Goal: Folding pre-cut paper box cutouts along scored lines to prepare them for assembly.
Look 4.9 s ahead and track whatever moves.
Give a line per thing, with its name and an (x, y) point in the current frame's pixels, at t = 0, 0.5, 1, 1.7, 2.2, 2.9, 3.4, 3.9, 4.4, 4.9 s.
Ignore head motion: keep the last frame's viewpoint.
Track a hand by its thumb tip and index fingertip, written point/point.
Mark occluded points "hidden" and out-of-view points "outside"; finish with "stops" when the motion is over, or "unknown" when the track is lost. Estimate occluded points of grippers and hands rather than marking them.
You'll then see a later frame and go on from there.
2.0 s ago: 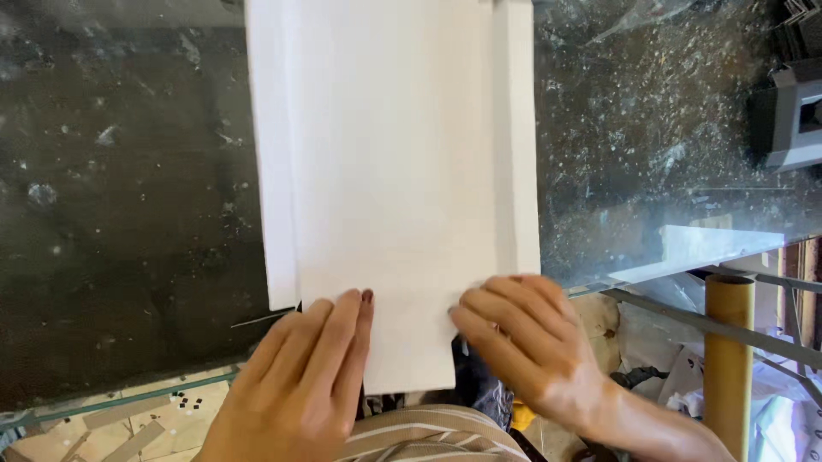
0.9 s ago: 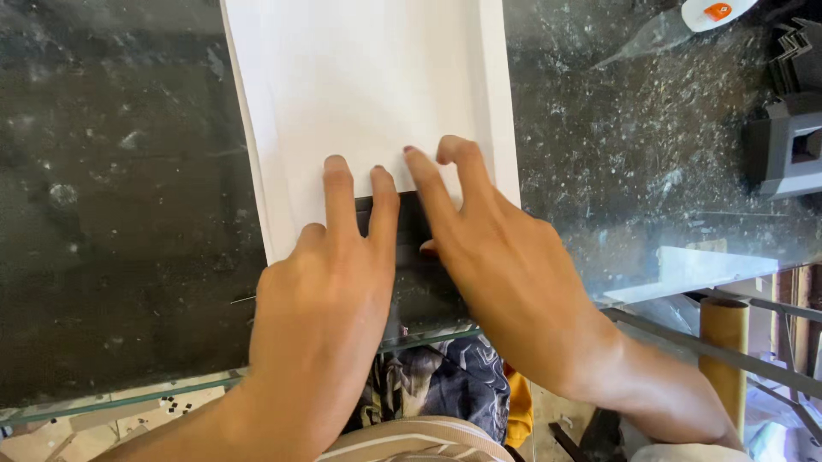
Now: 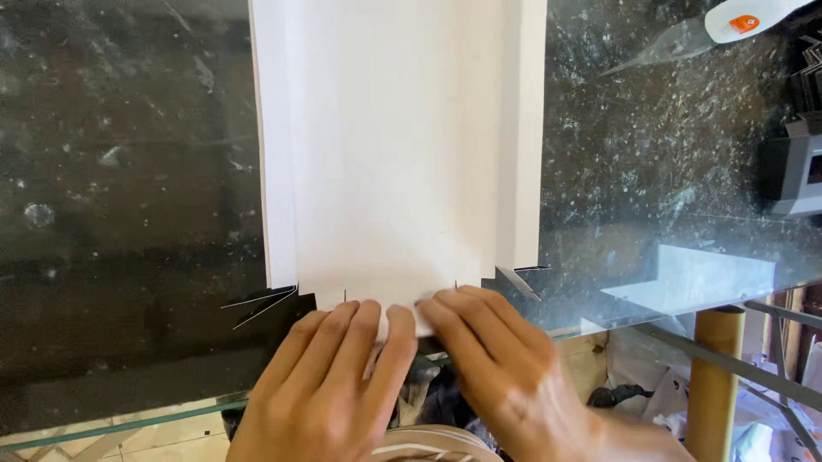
white and black paper box cutout: (402, 122) (400, 107) (400, 123) (400, 113) (399, 125) (435, 95) (509, 158) (425, 169) (404, 232) (399, 199)
left hand: (398, 322)/(399, 320) (359, 290)/(391, 250) (379, 346)/(394, 335) (351, 313)/(389, 294) (375, 354)/(384, 318) (147, 198)/(248, 163) (280, 254)/(314, 197) (391, 411)/(409, 349) (327, 415)/(337, 392) (274, 339)/(327, 347)
right hand: (448, 336)/(422, 305) (420, 290)/(418, 254) (450, 340)/(430, 332) (429, 294)/(436, 293) (467, 336)/(433, 316) (403, 307)/(324, 270) (545, 299)/(524, 240) (548, 303)/(492, 303) (479, 386)/(471, 388) (470, 349)/(446, 336)

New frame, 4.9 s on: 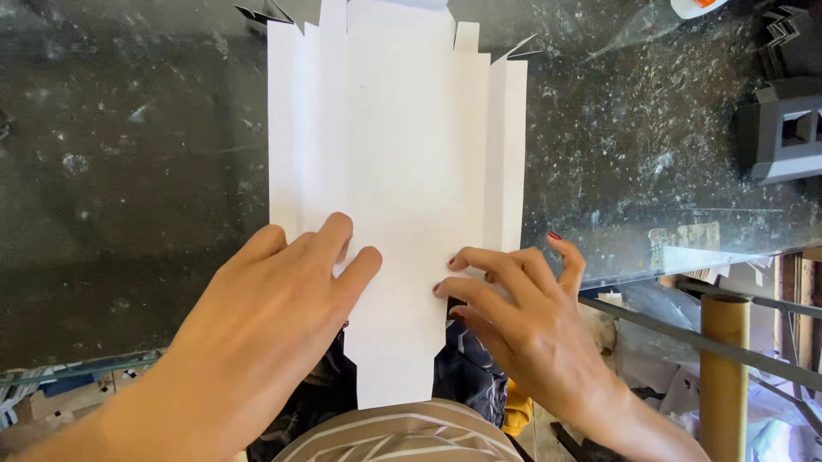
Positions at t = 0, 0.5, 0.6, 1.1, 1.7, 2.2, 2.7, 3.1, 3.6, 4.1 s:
white and black paper box cutout: (397, 167) (402, 187) (399, 183) (403, 157) (403, 120) (391, 134) (390, 115) (394, 113) (392, 114) (393, 107)
left hand: (285, 296)/(334, 303) (373, 363)/(375, 331) (367, 348)/(375, 330) (346, 304)/(396, 216) (389, 283)/(386, 302) (375, 304)/(406, 266) (376, 283)/(392, 249) (378, 317)/(392, 304) (366, 285)/(393, 242) (369, 284)/(389, 259)
right hand: (466, 306)/(443, 289) (444, 347)/(431, 328) (446, 340)/(433, 323) (427, 279)/(436, 214) (447, 300)/(434, 287) (454, 294)/(422, 267) (424, 279)/(420, 243) (435, 309)/(420, 288) (417, 284)/(416, 236) (415, 268)/(418, 251)

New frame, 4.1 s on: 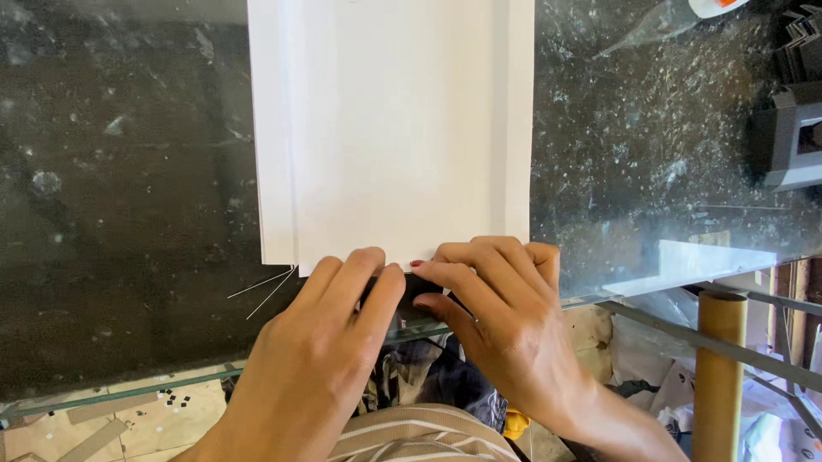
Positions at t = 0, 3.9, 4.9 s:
left hand: (369, 306)/(390, 279) (244, 232)/(247, 198) (287, 247)/(294, 231)
right hand: (419, 290)/(422, 272) outside (489, 199)/(474, 183)

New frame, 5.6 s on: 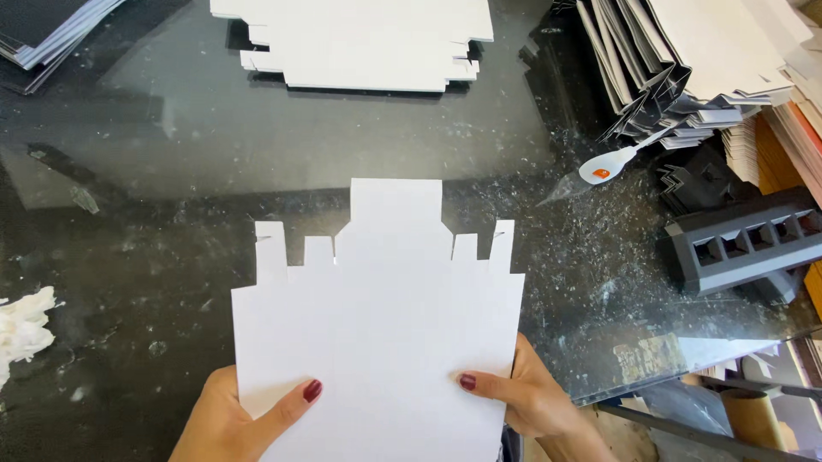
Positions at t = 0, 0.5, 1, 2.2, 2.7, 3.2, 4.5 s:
white and black paper box cutout: (379, 367) (389, 381) (403, 366) (342, 375) (357, 381) (355, 380) (343, 352)
left hand: (313, 388)/(317, 391) (325, 401)/(326, 365) (340, 384)/(341, 380) (334, 324)/(338, 290) (412, 427)/(355, 340) (365, 422)/(332, 336) (310, 311)/(305, 332)
right hand: (467, 373)/(456, 327) (465, 371)/(468, 327) (475, 370)/(477, 322) (424, 296)/(406, 264) (436, 413)/(427, 335) (437, 382)/(427, 332) (415, 305)/(411, 299)

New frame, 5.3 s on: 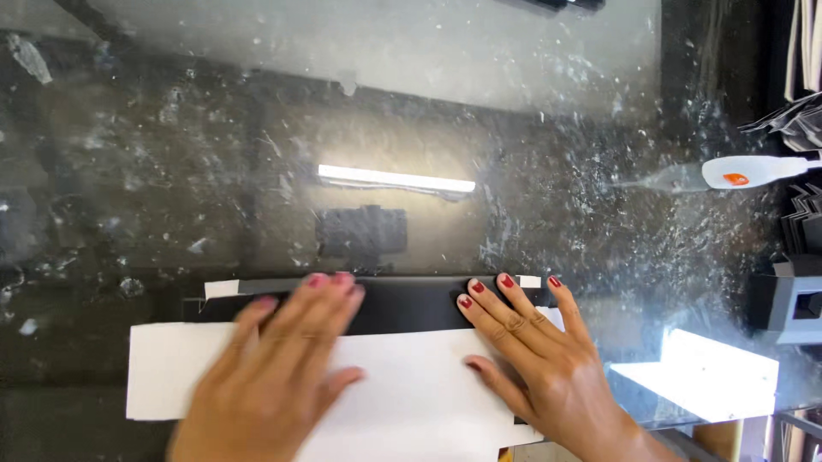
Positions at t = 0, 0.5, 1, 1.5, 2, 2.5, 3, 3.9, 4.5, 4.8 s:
left hand: (373, 377)/(359, 291) (305, 286)/(331, 273) (288, 246)/(302, 269) (329, 315)/(341, 270) (446, 370)/(441, 264) (311, 310)/(321, 286) (306, 301)/(320, 292) (342, 279)/(339, 285) (356, 271)/(371, 224) (362, 298)/(437, 260)
right hand: (471, 360)/(466, 307) (473, 281)/(468, 260) (463, 262)/(465, 250) (486, 344)/(470, 295) (481, 345)/(474, 290) (474, 308)/(474, 298) (435, 310)/(415, 286) (436, 276)/(418, 279) (460, 274)/(471, 246) (459, 271)/(472, 271)

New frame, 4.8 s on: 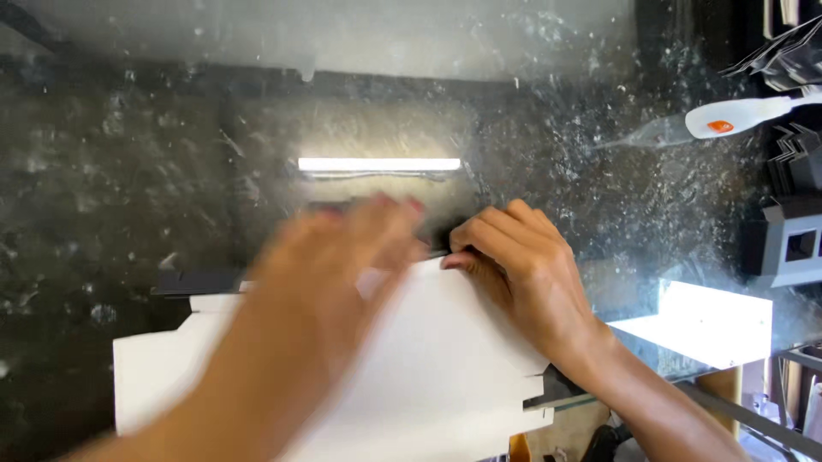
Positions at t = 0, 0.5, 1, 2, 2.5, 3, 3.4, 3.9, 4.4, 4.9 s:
white and black paper box cutout: (353, 363) (359, 351) (361, 366) (380, 345) (393, 338) (394, 359) (385, 338) (392, 348) (391, 369) (385, 349)
left hand: (348, 294)/(421, 245) (408, 339)/(395, 225) outside/(31, 339) (324, 307)/(327, 289) (336, 294)/(349, 226) (344, 298)/(348, 337) (516, 434)/(469, 299) (294, 394)/(265, 293) (257, 283)/(315, 278) (305, 263)/(316, 266)
right hand: (445, 253)/(458, 251) (479, 251)/(487, 258) (389, 324)/(377, 221) outside/(565, 374) (488, 283)/(455, 215) (503, 319)/(495, 316) (488, 388)/(483, 313) (499, 371)/(499, 318) (483, 284)/(493, 280) (476, 269)/(495, 257)

